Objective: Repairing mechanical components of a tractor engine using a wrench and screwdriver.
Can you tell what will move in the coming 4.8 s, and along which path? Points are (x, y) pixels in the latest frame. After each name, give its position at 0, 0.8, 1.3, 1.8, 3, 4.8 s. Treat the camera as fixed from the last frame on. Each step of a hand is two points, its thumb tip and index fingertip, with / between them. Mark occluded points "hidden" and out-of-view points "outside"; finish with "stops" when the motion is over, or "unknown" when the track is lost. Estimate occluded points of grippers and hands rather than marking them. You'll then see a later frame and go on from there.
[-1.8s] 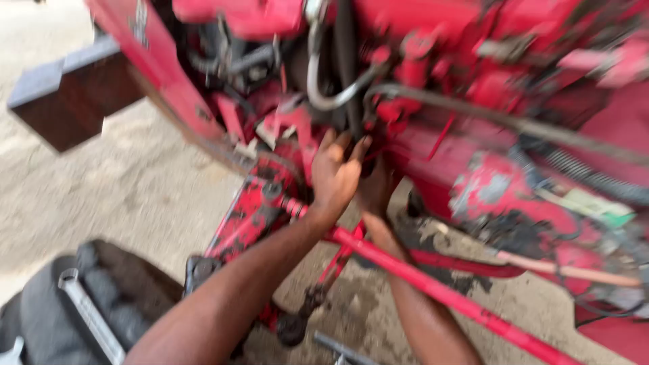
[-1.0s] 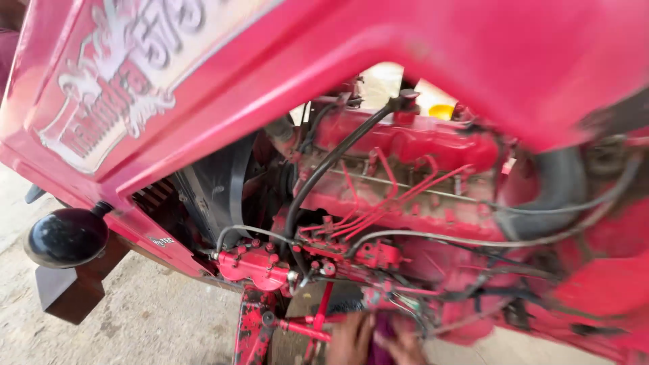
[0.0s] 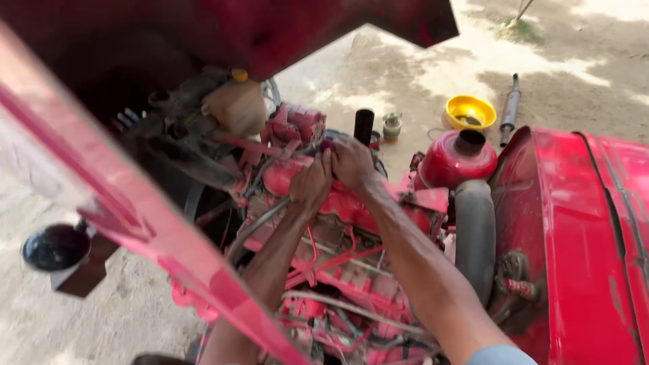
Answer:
black rubber hose with metal pipe end: (264, 217) (262, 225) (262, 234) (260, 222) (253, 231) hidden
purple cloth rag: (328, 146) (325, 159) (329, 169) (327, 156) (333, 164) hidden
left hand: (329, 158)/(324, 167) (325, 163)/(323, 176) (327, 165)/(323, 176) (326, 166)/(323, 178) (325, 171)/(320, 180) (264, 160)/(257, 149)
right hand: (331, 151)/(334, 149) (327, 164)/(331, 165) (328, 163)/(334, 164) (326, 165)/(332, 166) (336, 160)/(335, 157) (419, 94)/(409, 90)

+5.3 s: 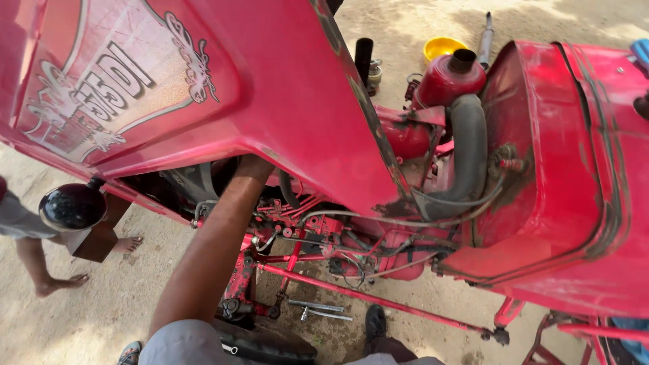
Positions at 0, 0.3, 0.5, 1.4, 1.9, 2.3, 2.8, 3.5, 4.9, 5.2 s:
black rubber hose with metal pipe end: (286, 186) (353, 184) (421, 182) (423, 298) (416, 303) (401, 295) (357, 291) (364, 326) (412, 317) (399, 316)
purple cloth rag: hidden hidden outside (485, 288) (415, 300) (422, 281) (337, 318) (389, 341) (425, 312) (479, 318)
left hand: (303, 117)/(292, 107) (361, 196)/(347, 183) (388, 281)/(384, 244) (462, 285)/(461, 242) (405, 315)/(400, 301) (400, 306)/(391, 299) (389, 270)/(382, 271) (363, 311)/(355, 305) (419, 305)/(404, 294) (405, 320)/(393, 307)

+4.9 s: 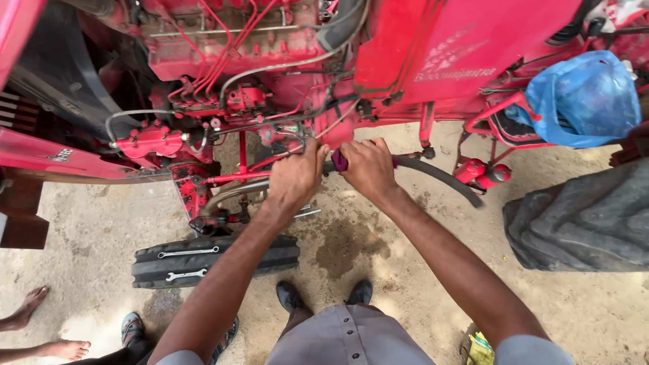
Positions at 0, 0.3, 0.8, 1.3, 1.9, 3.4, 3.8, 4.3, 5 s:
black rubber hose with metal pipe end: (329, 166) (318, 171) (305, 167) (293, 200) (262, 191) (280, 167) (289, 162) (288, 160) (319, 195)
purple cloth rag: (340, 160) (388, 150) (390, 138) (397, 155) (386, 182) (352, 174) (363, 158) (363, 163) (398, 139)
left hand: (324, 148)/(313, 150) (311, 158)/(301, 156) (322, 154)/(309, 160) (336, 185)/(320, 178) (295, 176)/(284, 167) (303, 154)/(293, 155) (305, 158)/(294, 161) (301, 157)/(292, 163) (334, 180)/(323, 189)
right hand: (340, 160)/(346, 156) (384, 153)/(388, 149) (387, 139)/(392, 139) (389, 151)/(396, 155) (380, 169)/(385, 175) (381, 150)/(363, 155) (374, 165)/(371, 162) (374, 151)/(365, 149) (398, 127)/(394, 129)

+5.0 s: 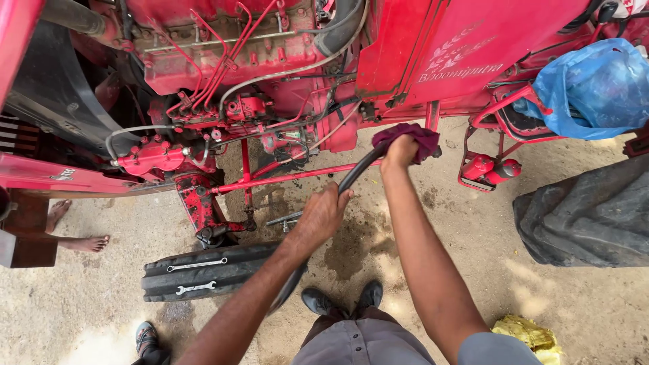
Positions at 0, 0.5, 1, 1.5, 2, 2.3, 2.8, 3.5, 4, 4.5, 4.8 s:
black rubber hose with metal pipe end: (333, 203) (327, 207) (298, 210) (302, 203) (292, 208) (300, 195) (329, 187) (345, 176) (341, 187) (310, 199) (302, 196)
purple cloth rag: (409, 140) (408, 143) (409, 149) (393, 145) (392, 148) (374, 173) (344, 191) outside stops
long blue-handled screwdriver: hidden hidden hidden hidden hidden hidden hidden outside outside outside (526, 48)
left hand: (350, 189)/(338, 198) (347, 199)/(334, 202) (312, 206)/(304, 214) (313, 201)/(302, 206) (305, 200)/(295, 205) (312, 191)/(303, 201) (337, 185)/(328, 179) (355, 168)/(344, 179) (354, 170)/(344, 185) (324, 191)/(316, 201) (313, 194)/(311, 208)
right hand: (409, 128)/(404, 130) (428, 137)/(411, 134) (417, 141)/(413, 136) (398, 139)/(400, 135) (408, 137)/(403, 132) (377, 162)/(372, 160) (354, 186)/(351, 187) outside outside outside (463, 66)/(462, 66)

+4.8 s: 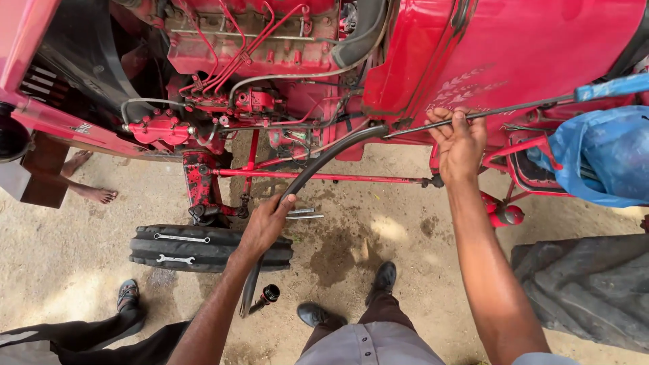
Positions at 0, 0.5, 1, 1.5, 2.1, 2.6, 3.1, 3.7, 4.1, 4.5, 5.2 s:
black rubber hose with metal pipe end: (284, 198) (278, 214) (279, 214) (280, 214) (309, 229) (310, 267) (304, 259) (298, 261) (301, 255) (288, 246) (282, 249)
long blue-handled screwdriver: (522, 106) (456, 93) (341, 117) (304, 133) (299, 153) (433, 83) (429, 109) (463, 110) (425, 94) (383, 94) (381, 115)
left hand: (292, 197)/(291, 210) (288, 211)/(282, 229) (286, 223)/(280, 226) (269, 250)/(305, 246) (327, 217)/(315, 203) (345, 221)/(333, 231) (340, 216)/(326, 225) (338, 217)/(325, 230) (344, 212)/(330, 221) (329, 217)/(323, 222) (333, 224)/(319, 230)
right hand: (460, 110)/(460, 109) (419, 143)/(411, 137) (319, 151)/(315, 158) (293, 182)/(283, 186) (311, 202)/(304, 199) (421, 108)/(396, 111) (409, 142)/(376, 135) (440, 148)/(399, 136) (399, 142)/(365, 148) (393, 92)/(370, 116) (381, 127)/(355, 145)

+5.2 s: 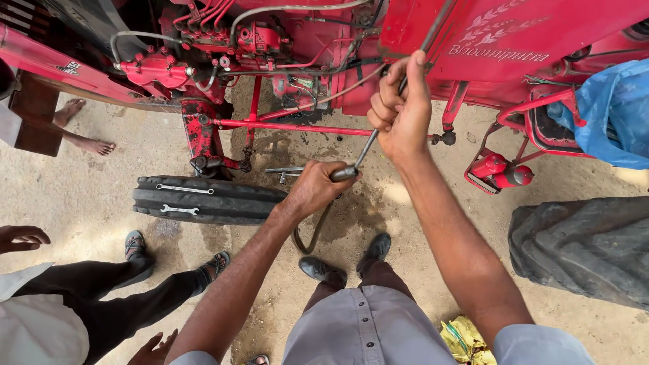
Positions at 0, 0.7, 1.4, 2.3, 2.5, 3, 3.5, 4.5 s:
black rubber hose with metal pipe end: (304, 203) (314, 190) (328, 184) (348, 195) (346, 192) (357, 200) (334, 209) (342, 207)
long blue-handled screwdriver: (426, 46) (362, 44) (505, 46) (419, 51) (436, 36) (498, 83) (472, 116) (545, 84)
left hand: (357, 176)/(342, 183) (354, 173)/(346, 175) (358, 158)/(346, 167) (384, 187)/(373, 186) (386, 184)/(379, 181) (388, 169)/(375, 172) (369, 170)/(362, 174) (380, 190)/(388, 149)
right hand: (423, 60)/(391, 85) (369, 45)/(357, 74) (463, 75)/(426, 87) (421, 51)/(405, 77) (438, 40)/(417, 68) (477, 90)/(455, 92) (468, 118)/(454, 109) (477, 107)/(458, 106)

